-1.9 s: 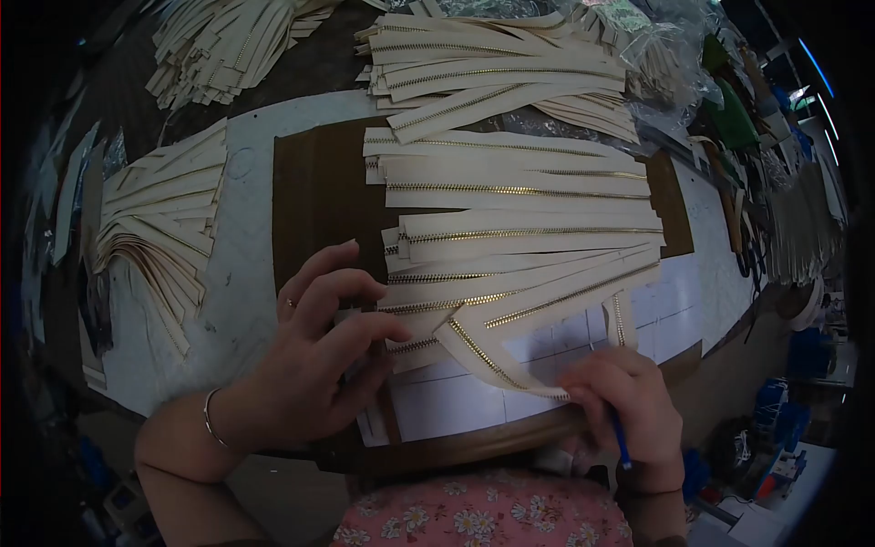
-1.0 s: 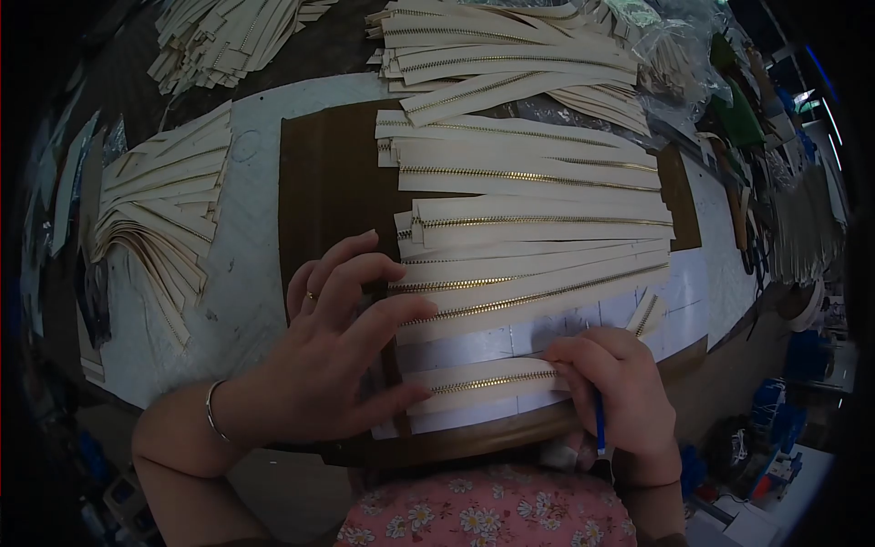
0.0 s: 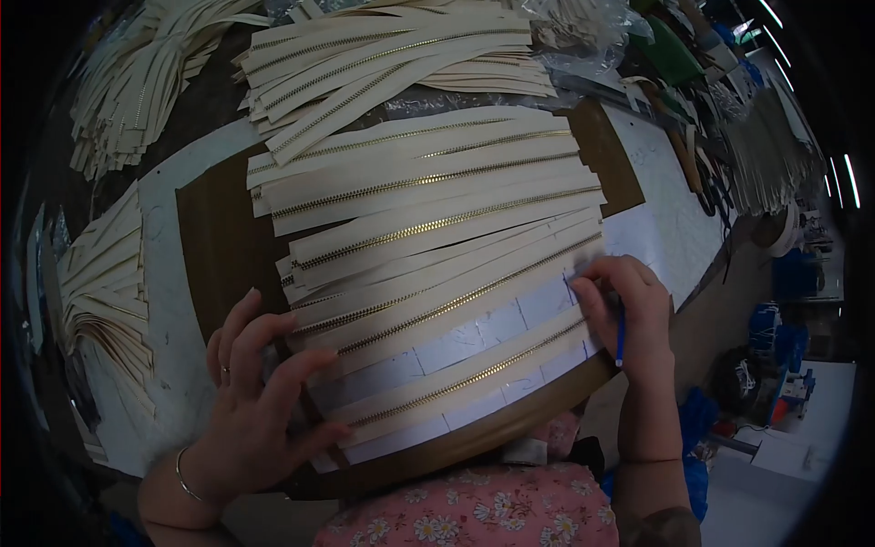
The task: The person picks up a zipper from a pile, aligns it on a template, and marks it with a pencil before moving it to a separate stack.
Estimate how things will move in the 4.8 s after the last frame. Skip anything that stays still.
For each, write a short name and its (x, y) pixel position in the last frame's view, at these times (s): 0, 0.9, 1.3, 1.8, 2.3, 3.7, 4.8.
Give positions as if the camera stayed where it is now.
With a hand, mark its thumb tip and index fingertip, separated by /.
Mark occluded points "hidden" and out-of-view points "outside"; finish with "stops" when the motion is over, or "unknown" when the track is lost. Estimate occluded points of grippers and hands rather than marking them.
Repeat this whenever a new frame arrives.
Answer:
blue marking pen: (619, 328) (650, 315) (643, 317) (654, 350) (647, 347) (548, 291) (511, 421)
cream zipper with gold teeth: (485, 373) (488, 370) (490, 368) (491, 367) hidden (468, 300) (468, 300)
cream zipper with gold teeth: (448, 222) (448, 222) (448, 222) (448, 222) (448, 222) (499, 244) (479, 382)
right hand: (578, 285)/(590, 275) (623, 276)/(604, 312) (606, 279)/(594, 303) (625, 313)/(608, 344) (614, 311)/(603, 338) (473, 277)/(482, 252) (462, 399)/(453, 372)

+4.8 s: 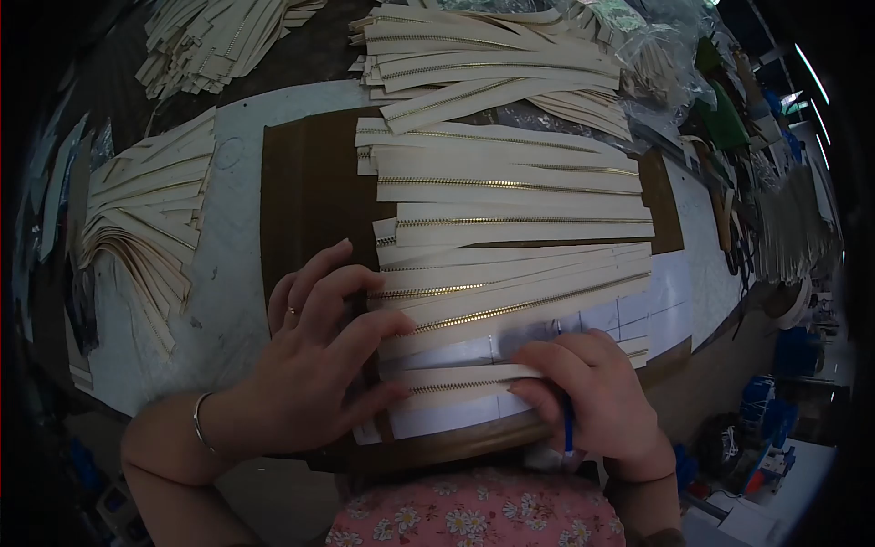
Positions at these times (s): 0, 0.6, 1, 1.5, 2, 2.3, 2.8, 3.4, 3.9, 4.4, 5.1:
blue marking pen: (567, 410) (652, 343) (688, 350) (682, 335) (680, 337) (680, 337) (679, 367) (677, 367) (654, 379) (595, 255) (605, 296)
cream zipper with gold teeth: (526, 379) (529, 370) (533, 369) (532, 368) (527, 369) (527, 367) (522, 366) (520, 366) (532, 367) (518, 309) (518, 309)
cream zipper with gold teeth: (520, 220) (520, 220) (520, 220) (520, 220) (520, 220) (520, 220) (520, 220) (520, 220) (520, 220) (522, 223) (557, 237)
left hand: (394, 393)/(399, 333) (388, 393)/(392, 329) (388, 395)/(390, 329) (385, 393)/(385, 327) (382, 392)/(385, 327) (382, 393)/(385, 327) (383, 392)/(383, 327) (381, 391)/(384, 325) (376, 398)/(366, 378) (362, 342)/(362, 310) (362, 355)/(372, 322)
right hand: (524, 386)/(525, 358) (622, 306)/(635, 295) (694, 327)/(668, 333) (689, 308)/(654, 334) (686, 307)/(649, 332) (684, 305)/(650, 331) (690, 338)/(650, 365) (682, 336)/(645, 362) (633, 344)/(642, 327) (562, 242)/(571, 214) (552, 267)/(566, 253)

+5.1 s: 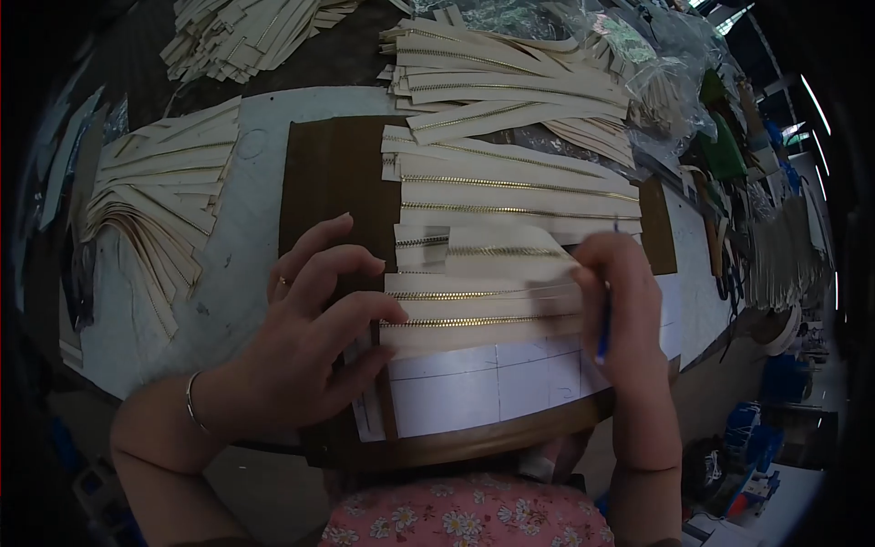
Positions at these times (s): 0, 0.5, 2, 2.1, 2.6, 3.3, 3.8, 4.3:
blue marking pen: (606, 308) (546, 399) (676, 351) (679, 356) (673, 352) (675, 366) (668, 382) (668, 386)
cream zipper with gold teeth: (561, 254) (509, 378) (524, 381) (523, 380) (518, 378) (514, 375) stops
left hand: (374, 352)/(390, 320) (382, 364)/(404, 337) (392, 395)/(395, 315) (390, 395)/(395, 316) stops
right hand: (559, 279)/(573, 267) (513, 373)/(512, 363) (665, 322)/(659, 322) (682, 331)/(659, 338) (670, 321)/(640, 344) (667, 333)/(641, 355) (656, 350)/(638, 369) (654, 353)/(638, 371)

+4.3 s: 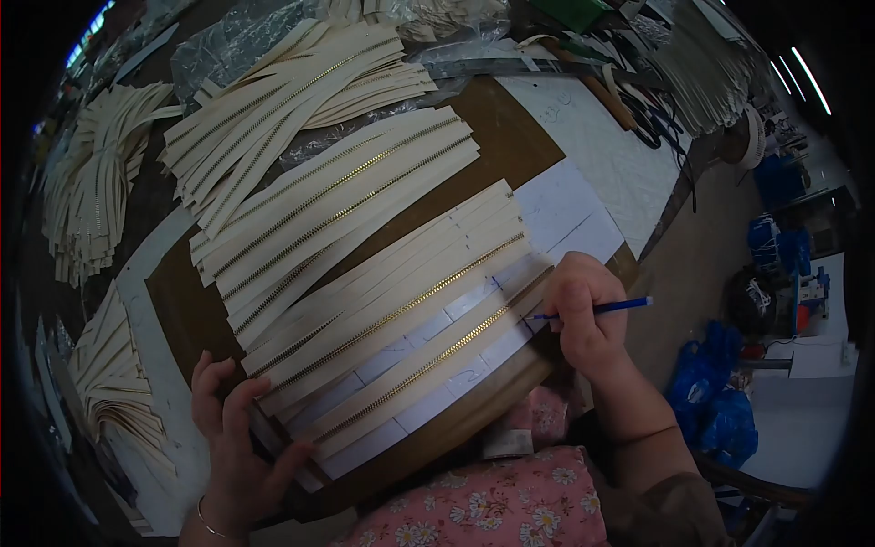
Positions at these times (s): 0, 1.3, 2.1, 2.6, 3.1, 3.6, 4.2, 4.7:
blue marking pen: (596, 309) (581, 265) (588, 265) (584, 259) (573, 246) (584, 246) (600, 246) (376, 272)
cream zipper with gold teeth: (436, 361) (417, 316) hidden hidden hidden hidden hidden hidden
bunch of cream zippers: (390, 290) (404, 287) (422, 284) (173, 382) (115, 363) hidden hidden hidden
cream zipper with gold teeth: (338, 232) (338, 232) (338, 232) (338, 232) (338, 232) (338, 232) (338, 232) (347, 252)
left hand: (305, 447)/(258, 389) (273, 359)/(276, 332) (333, 330)/(332, 307) (88, 399)/(97, 380) (85, 404)/(81, 382) unknown
right hand: (551, 283)/(549, 308) (539, 250)/(539, 220) (550, 252)/(545, 231) (557, 243)/(551, 233) (547, 228)/(545, 223) (554, 215)/(553, 218) (573, 209)/(565, 193) (338, 273)/(301, 239)

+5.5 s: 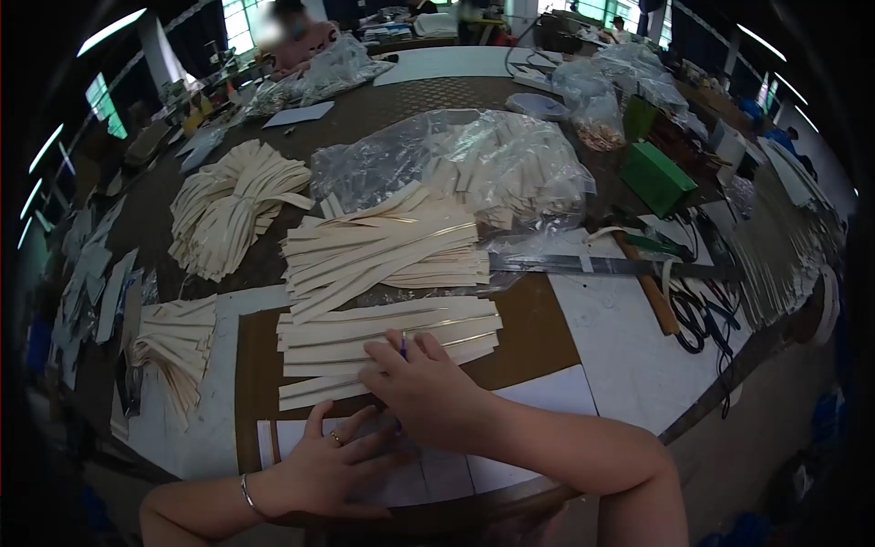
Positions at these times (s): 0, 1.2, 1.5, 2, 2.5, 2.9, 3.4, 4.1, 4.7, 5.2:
blue marking pen: (405, 350) (364, 357) (370, 350) (391, 359) (395, 418) (377, 445) (364, 449) (414, 424) (516, 373) (513, 358)
cream zipper with gold teeth: (390, 375) (384, 355) (389, 355) (387, 328) (412, 403) (394, 437) (382, 443) (402, 437) (422, 429) (422, 427)
white gridded paper template: (437, 449) (437, 449) (437, 449) (437, 449) (437, 449) (437, 449) (437, 449) (422, 430) (432, 422) (421, 424)
left hand: (387, 514)/(407, 458) (367, 472)/(380, 428) (330, 470)/(341, 438) (326, 467)/(342, 435) (313, 427)/(330, 401) (291, 415)/(317, 400) (293, 430)/(311, 410) (298, 458)/(316, 407) (299, 463)/(318, 412) (300, 467)/(316, 413)
right hand: (398, 402)/(371, 372) (342, 357)/(338, 340) (351, 344)/(343, 332) (368, 334)/(356, 329) (378, 379)/(371, 374) (357, 434)/(348, 424) (350, 439)/(332, 428) (396, 414)/(383, 402) (480, 383)/(492, 356) (476, 333)/(481, 349)

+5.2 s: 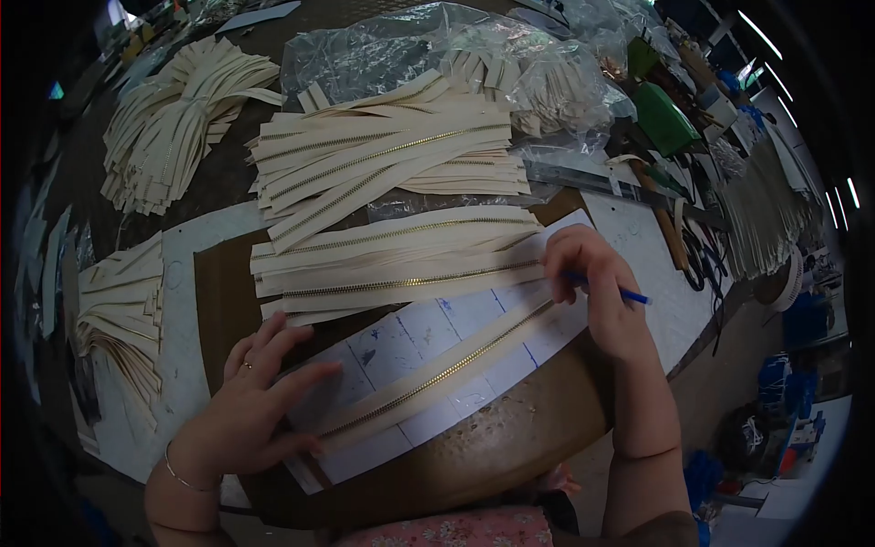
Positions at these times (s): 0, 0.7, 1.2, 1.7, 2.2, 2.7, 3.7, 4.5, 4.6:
blue marking pen: (606, 286) (561, 293) (573, 289) (566, 296) (563, 298) (570, 305) (568, 300) (491, 302) (476, 296)
cream zipper with gold teeth: (451, 369) (415, 392) (432, 384) (444, 376) (443, 376) (442, 377) (405, 401) (362, 355) (354, 358)
left hand: (318, 454)/(327, 377) (317, 439)/(333, 364) (314, 442)/(332, 367) (297, 446)/(337, 399) (299, 445)/(337, 398) (315, 444)/(341, 394) (319, 436)/(346, 389) (290, 354)/(284, 330) (287, 348)/(280, 319)
right hand: (570, 255)/(553, 274) (575, 237)/(542, 302) (565, 240)/(544, 299) (532, 264)/(530, 306) (516, 270)/(523, 308) (531, 279)/(541, 325) (526, 288)/(536, 309) (454, 278)/(455, 261) (440, 279)/(444, 259)

